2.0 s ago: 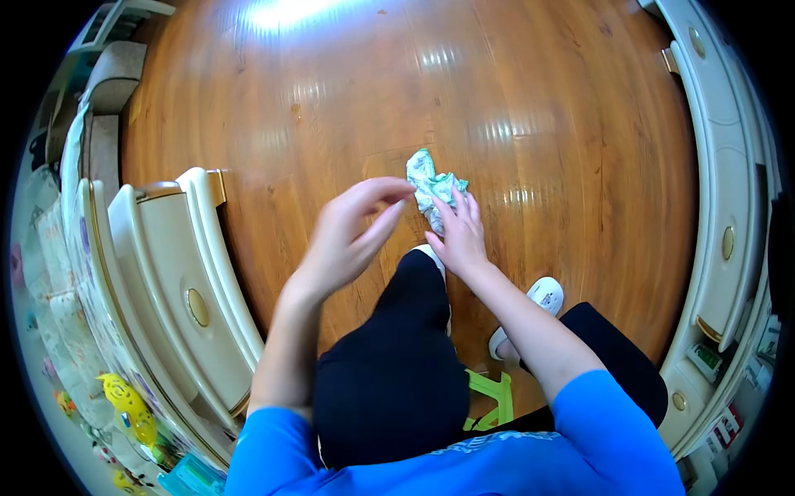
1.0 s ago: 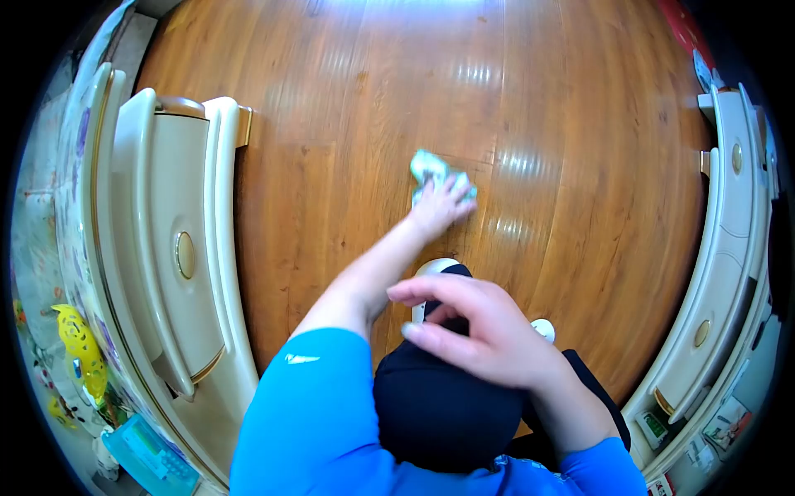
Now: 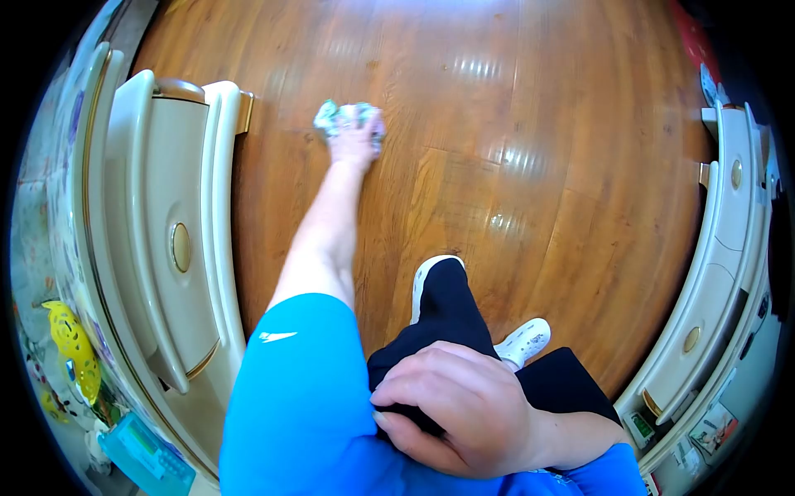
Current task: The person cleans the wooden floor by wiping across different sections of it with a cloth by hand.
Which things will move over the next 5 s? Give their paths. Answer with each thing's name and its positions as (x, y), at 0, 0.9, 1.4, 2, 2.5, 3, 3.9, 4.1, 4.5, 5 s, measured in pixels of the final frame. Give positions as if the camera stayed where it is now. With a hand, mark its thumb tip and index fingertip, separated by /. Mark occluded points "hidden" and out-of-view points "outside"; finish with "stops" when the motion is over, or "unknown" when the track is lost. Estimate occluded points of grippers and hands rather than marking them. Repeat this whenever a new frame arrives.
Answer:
light green and white cleaning cloth: (349, 124) (335, 145) (283, 296) (343, 222) (327, 303) (321, 377) (279, 287) (278, 264) (272, 274) (302, 333)
small lime green plastic stool: (445, 380) (445, 380) (445, 380) (445, 380) (445, 380) (445, 380) (445, 380) (445, 380) (420, 410) (383, 449)
left hand: (370, 147)/(378, 113) (364, 158)/(355, 124) (300, 276)/(270, 272) (368, 239)/(367, 206) (340, 315)/(343, 292) (323, 381)/(321, 365) (282, 298)/(272, 279) (284, 278)/(274, 256) (281, 285)/(267, 266) (358, 387)/(343, 381)
right hand: (384, 417)/(388, 397) (367, 430)/(365, 401) (360, 433)/(357, 411) (349, 436)/(347, 419) (301, 442)/(307, 437) (288, 450)/(303, 441) (294, 300)/(298, 289) (356, 205)/(355, 179) (363, 222)/(353, 168) (354, 230)/(343, 164)

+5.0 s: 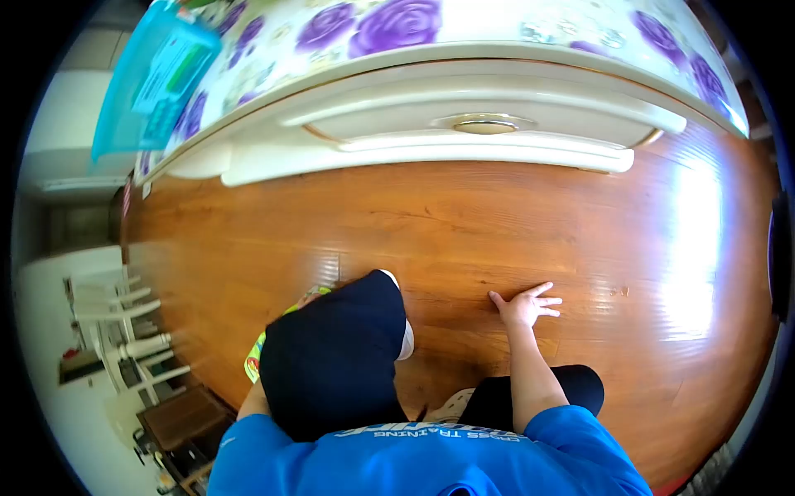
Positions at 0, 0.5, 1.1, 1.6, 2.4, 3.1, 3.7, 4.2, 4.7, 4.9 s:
light green and white cleaning cloth: (377, 246) (327, 262) (366, 181) (419, 181) (539, 196) (587, 228) (516, 208) (452, 233) (354, 195) (347, 199)
small lime green plastic stool: (268, 343) (245, 351) stops
left hand: (329, 307)/(330, 289) (321, 270)/(324, 253) (393, 182)/(397, 168) (440, 203)/(452, 173) (426, 164)/(446, 158) (432, 166)/(448, 159) (432, 167)/(449, 159) (449, 252)/(469, 233) (371, 214)/(368, 191) (372, 210)/(374, 187)
right hand: (493, 298)/(549, 285) (493, 298)/(552, 284) (492, 281)/(524, 263) (415, 238)/(433, 202) (507, 196)/(524, 175) (550, 221)/(573, 216) (468, 218)/(485, 192) (466, 279)/(483, 257) (458, 278)/(470, 245) (446, 276)/(449, 250)

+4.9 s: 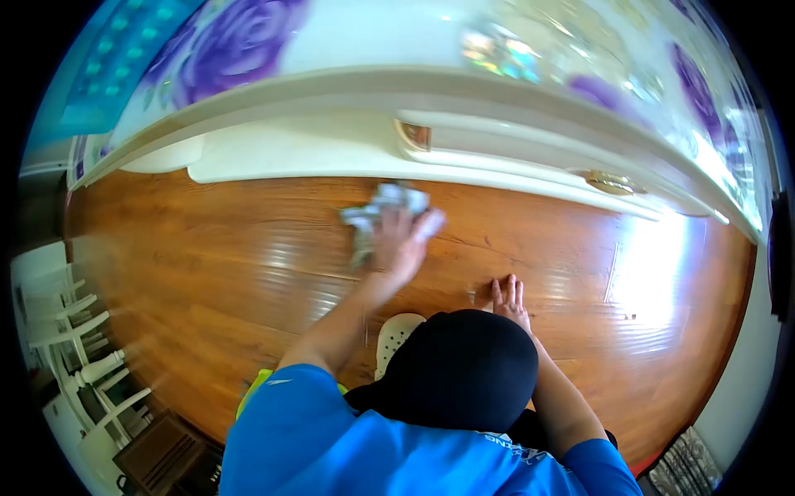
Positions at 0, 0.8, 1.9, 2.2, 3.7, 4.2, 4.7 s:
light green and white cleaning cloth: (389, 217) (253, 204) (254, 196) (251, 236) (292, 228) (320, 267) (353, 299)
left hand: (421, 234)/(433, 208) (281, 206)/(249, 195) (277, 199)/(245, 183) (273, 240)/(236, 235) (293, 218)/(275, 220) (331, 282)/(324, 258) (382, 313)/(358, 291)
right hand: (494, 308)/(496, 280) (497, 305)/(512, 279) (496, 311)/(507, 282) (492, 313)/(504, 283) (490, 326)/(505, 282) stops

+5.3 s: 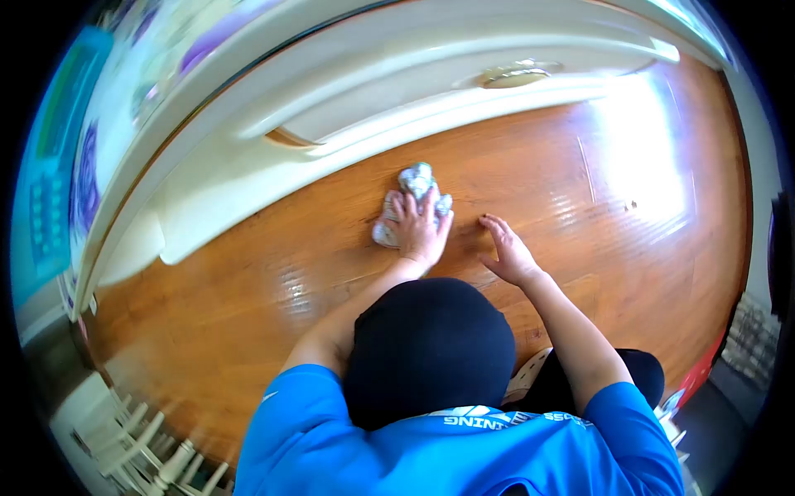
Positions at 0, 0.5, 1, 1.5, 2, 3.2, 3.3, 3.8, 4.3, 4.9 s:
light green and white cleaning cloth: (414, 203) (449, 213) (551, 176) (495, 248) (571, 256) (500, 260) (507, 250) (604, 272) (629, 288) (644, 294)
left hand: (452, 215)/(433, 188) (413, 229)/(405, 209) (397, 252)/(381, 211) (399, 253)/(379, 212) (403, 250)/(378, 212) (403, 249)/(375, 211) (400, 248)/(373, 208) (494, 202)/(489, 178) (544, 277)/(562, 220) (534, 279)/(558, 217)
right hand: (481, 257)/(483, 219) (448, 249)/(440, 217) (533, 186)/(547, 166) (495, 264)/(490, 253) (561, 287)/(566, 260) (489, 281)/(489, 266) (498, 269)/(495, 257) (595, 290)/(595, 271) (622, 297)/(627, 281) (637, 302)/(643, 289)

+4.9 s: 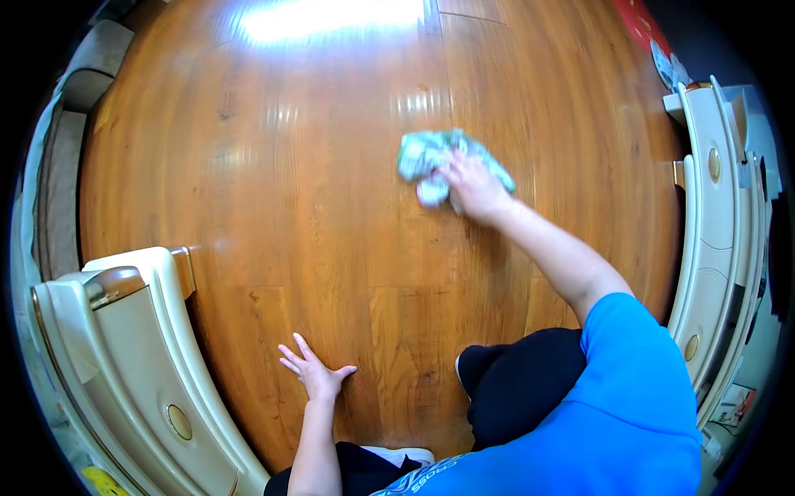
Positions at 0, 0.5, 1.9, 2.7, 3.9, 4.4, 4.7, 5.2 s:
light green and white cleaning cloth: (448, 165) (407, 227) (318, 313) (289, 154) (323, 302) (319, 306) (391, 206) (414, 292)
right hand: (455, 186)/(439, 165) (411, 251)/(391, 236) (351, 333)/(324, 333) (310, 181)/(290, 153) (345, 310)/(313, 316) (339, 333)/(322, 329) (414, 230)/(391, 207) (435, 304)/(409, 295)

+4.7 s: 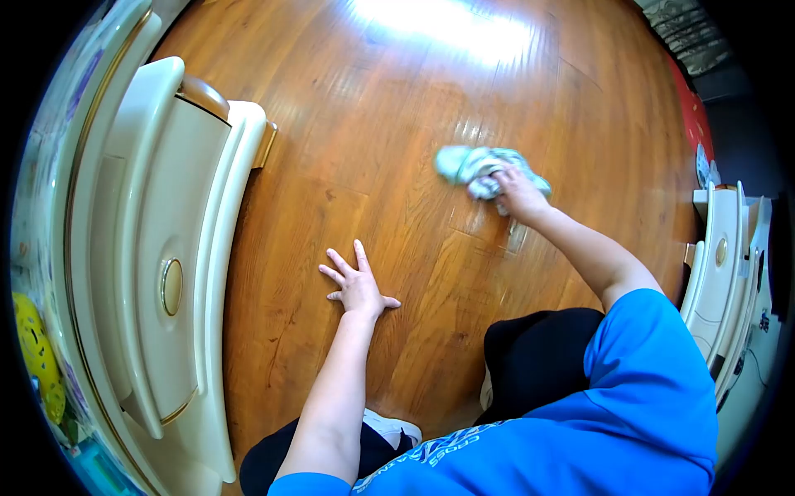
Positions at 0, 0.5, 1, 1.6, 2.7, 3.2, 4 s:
light green and white cleaning cloth: (492, 171) (485, 249) (532, 168) (525, 169) (537, 162) (370, 113) (338, 85)
left hand: (395, 307)/(352, 241) (395, 306)/(353, 244) (385, 289)/(347, 240) (290, 176)/(261, 124) (526, 195)/(547, 202) (380, 151)/(388, 119) (355, 109)/(355, 83)
right hand: (502, 198)/(492, 172) (497, 266)/(480, 249) (524, 184)/(515, 164) (519, 187)/(509, 168) (554, 250)/(578, 230) (502, 195)/(514, 154) (500, 196)/(514, 156)

